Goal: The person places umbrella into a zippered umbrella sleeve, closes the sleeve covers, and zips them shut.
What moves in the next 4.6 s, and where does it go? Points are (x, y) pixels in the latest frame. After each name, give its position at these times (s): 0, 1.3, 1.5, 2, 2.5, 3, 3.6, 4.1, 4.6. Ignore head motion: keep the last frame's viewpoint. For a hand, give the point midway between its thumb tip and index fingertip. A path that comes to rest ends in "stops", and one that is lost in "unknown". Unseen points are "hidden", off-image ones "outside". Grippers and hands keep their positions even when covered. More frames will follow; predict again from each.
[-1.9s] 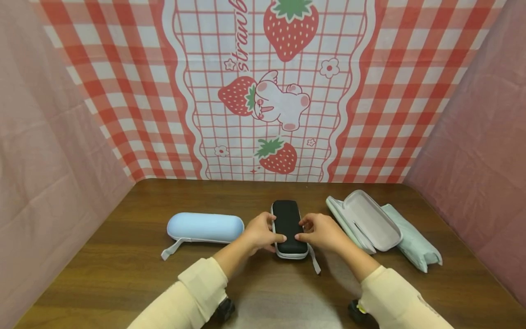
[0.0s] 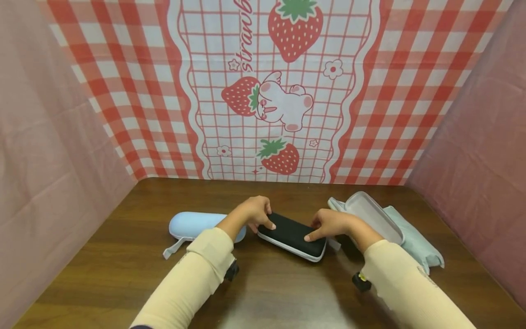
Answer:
black zippered umbrella case: (292, 237) (295, 235) (293, 237) (295, 240) (295, 241) (295, 242) (297, 244) stops
left hand: (277, 220) (281, 224) (282, 218) (296, 219) (300, 224) (297, 223) (286, 222) (270, 217) (271, 218)
right hand: (311, 235) (312, 233) (313, 235) (314, 237) (316, 238) (316, 238) (317, 240) stops

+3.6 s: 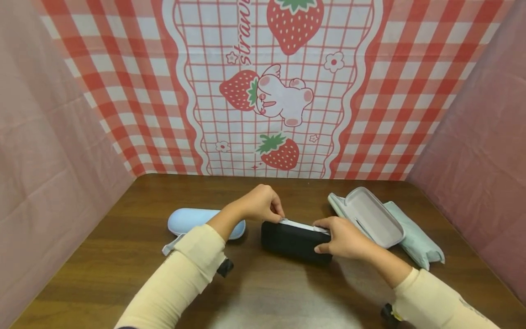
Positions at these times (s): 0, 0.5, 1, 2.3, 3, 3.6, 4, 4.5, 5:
black zippered umbrella case: (297, 241) (300, 241) (298, 242) (299, 242) (300, 239) (297, 237) (293, 232) stops
left hand: (285, 219) (270, 214) (271, 214) (271, 219) (275, 227) (276, 217) (279, 212) (278, 224) (273, 235)
right hand: (317, 237) (320, 239) (318, 240) (301, 233) (302, 230) (299, 227) (298, 228) (299, 226) (300, 224)

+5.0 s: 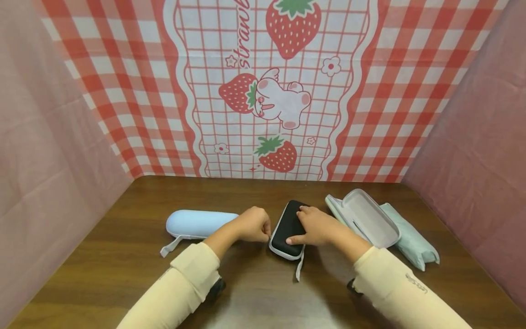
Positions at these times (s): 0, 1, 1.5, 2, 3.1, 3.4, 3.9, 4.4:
left hand: (271, 236) (269, 223) (264, 226) (263, 232) (263, 232) (262, 228) (263, 218) (293, 224)
right hand: (298, 225) (296, 227) (298, 226) (295, 223) (299, 226) (306, 230) (324, 227) (357, 227)

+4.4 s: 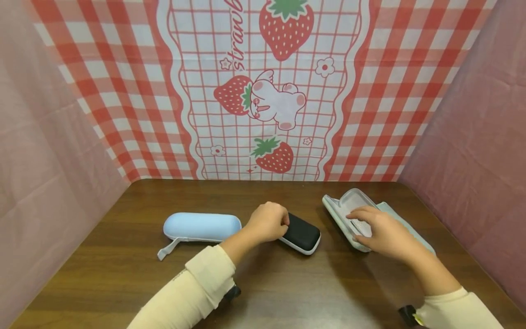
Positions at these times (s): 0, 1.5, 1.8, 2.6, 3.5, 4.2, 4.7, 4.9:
mint green zippered umbrella case: (361, 220) (362, 220) (361, 220) (354, 221) (350, 222) stops
mint green folded umbrella: (406, 228) (406, 228) (406, 235) (400, 227) (371, 227) (362, 224) stops
left hand: (290, 225) (340, 205) (342, 211) (336, 205) stops
right hand: (353, 226) (409, 230) (404, 232) (406, 226) (376, 233) (363, 228) (364, 234) (365, 234)

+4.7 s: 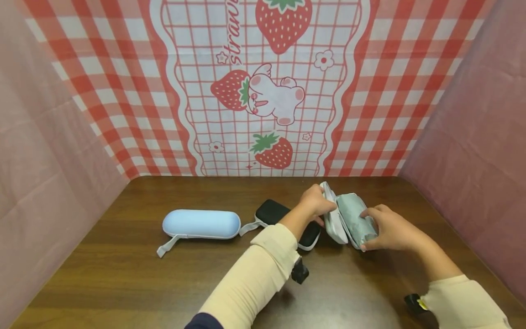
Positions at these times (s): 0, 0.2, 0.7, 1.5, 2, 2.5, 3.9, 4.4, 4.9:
mint green zippered umbrella case: (347, 219) (347, 220) (345, 219) (343, 220) (342, 224) (346, 224) (356, 226) (358, 228) (361, 228)
left hand: (335, 200) (335, 200) (333, 199) (331, 197) (335, 198) (346, 204) (370, 231) (371, 236) (363, 233)
right hand: (363, 230) (365, 230) (365, 231) (370, 233) (369, 219) (368, 221) (377, 213) (378, 216) (380, 213)

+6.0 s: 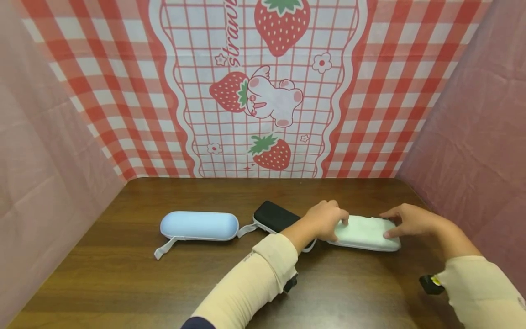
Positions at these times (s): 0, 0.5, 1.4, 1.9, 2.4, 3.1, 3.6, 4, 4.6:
mint green zippered umbrella case: (362, 233) (360, 231) (356, 225) (351, 221) (348, 219) (348, 219) (347, 219) (356, 229) (360, 230)
left hand: (346, 233) (341, 225) (342, 214) (353, 210) (356, 211) (347, 210) (327, 204) (322, 208) (327, 208)
right hand: (384, 227) (379, 229) (372, 228) (371, 224) (370, 221) (370, 223) (372, 224) (375, 230) (376, 225)

